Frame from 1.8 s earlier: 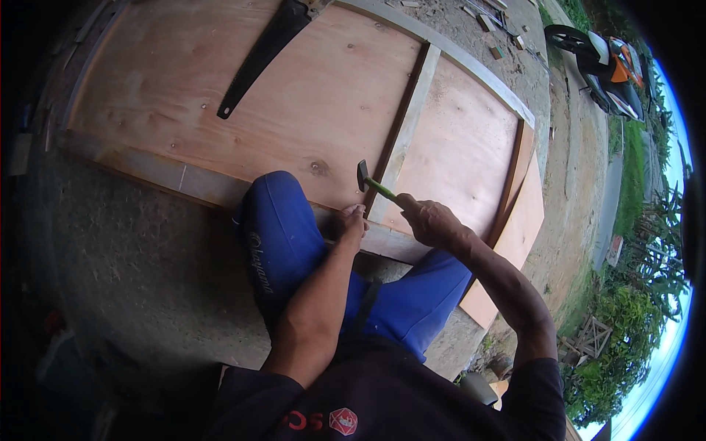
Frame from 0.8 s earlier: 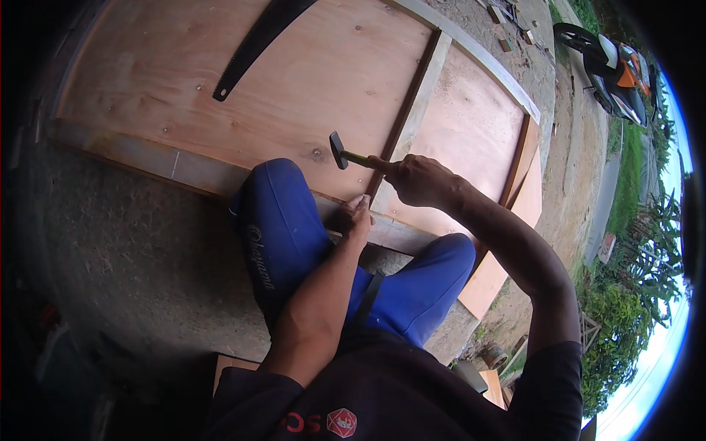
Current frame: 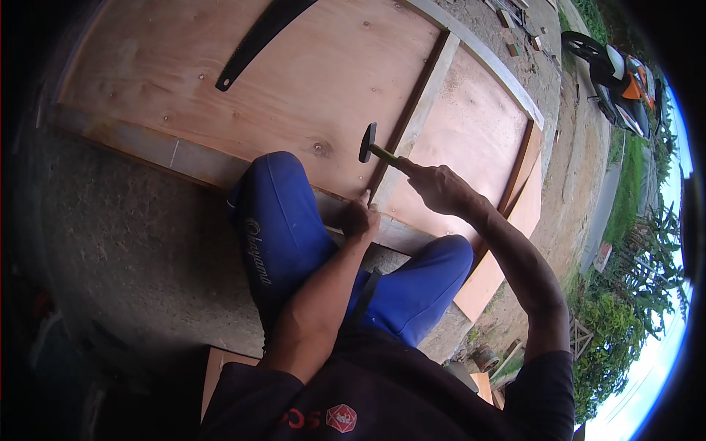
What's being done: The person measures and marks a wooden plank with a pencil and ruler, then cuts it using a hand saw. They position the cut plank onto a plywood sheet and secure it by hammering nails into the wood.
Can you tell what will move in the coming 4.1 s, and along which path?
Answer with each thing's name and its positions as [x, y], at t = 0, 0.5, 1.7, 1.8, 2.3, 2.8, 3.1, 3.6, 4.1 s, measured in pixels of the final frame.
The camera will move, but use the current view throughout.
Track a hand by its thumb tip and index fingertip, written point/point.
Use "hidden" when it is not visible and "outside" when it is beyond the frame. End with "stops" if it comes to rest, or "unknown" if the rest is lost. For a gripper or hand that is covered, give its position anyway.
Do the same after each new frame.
hammer with green handle: [386, 155] [381, 173] [383, 190] [394, 133] [381, 200] [406, 136] [400, 143] [380, 203] [470, 283]
left hand: [372, 203]/[366, 191] [369, 201]/[364, 193] [251, 130]/[236, 114] [249, 132]/[234, 116] [249, 131]/[234, 116] [249, 131]/[233, 116] [250, 131]/[234, 117] [247, 129]/[231, 114] [236, 124]/[225, 116]
right hand: [412, 189]/[394, 168] [409, 189]/[389, 167] [412, 204]/[397, 180] [418, 180]/[413, 150] [409, 208]/[395, 180] [410, 203]/[401, 171] [410, 203]/[407, 170] [405, 237]/[402, 209] [454, 296]/[452, 292]

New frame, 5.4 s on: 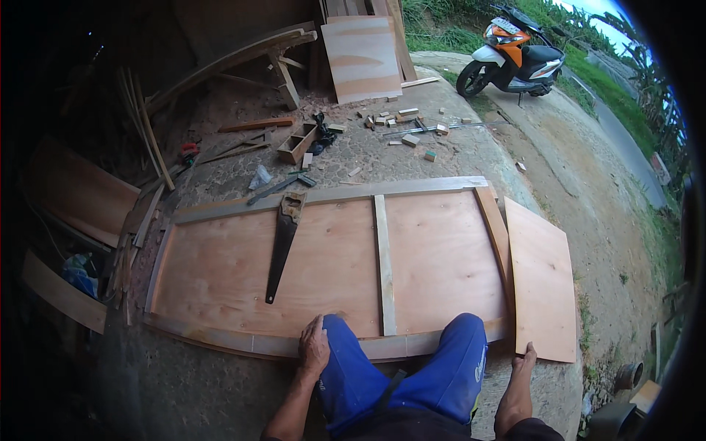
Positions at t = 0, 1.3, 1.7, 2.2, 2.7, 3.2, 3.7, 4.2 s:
hammer with green handle: hidden [487, 389] [438, 329] [434, 330] [442, 334] stops
small cut plywood panel: [543, 281] [464, 253] stops
left hand: [326, 329]/[322, 315] [345, 331]/[343, 313] [367, 375]/[371, 351] [383, 393]/[385, 379] [387, 433]/[381, 427] outside [337, 311]/[342, 315] [496, 342]/[486, 348]
right hand: [535, 340]/[529, 337] [475, 397]/[481, 397] [456, 352]/[455, 337] [436, 345]/[440, 322] [415, 432]/[411, 426] [460, 409]/[462, 395] outside outside

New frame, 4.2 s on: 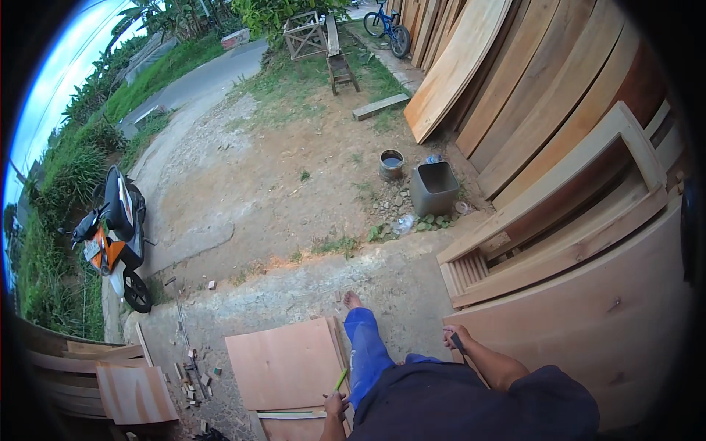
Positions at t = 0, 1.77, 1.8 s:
left hand: [337, 392]/[341, 392] [318, 94]/[317, 101] [321, 91]/[319, 97]
right hand: [445, 334]/[441, 329] [429, 78]/[434, 81] [435, 74]/[440, 76]

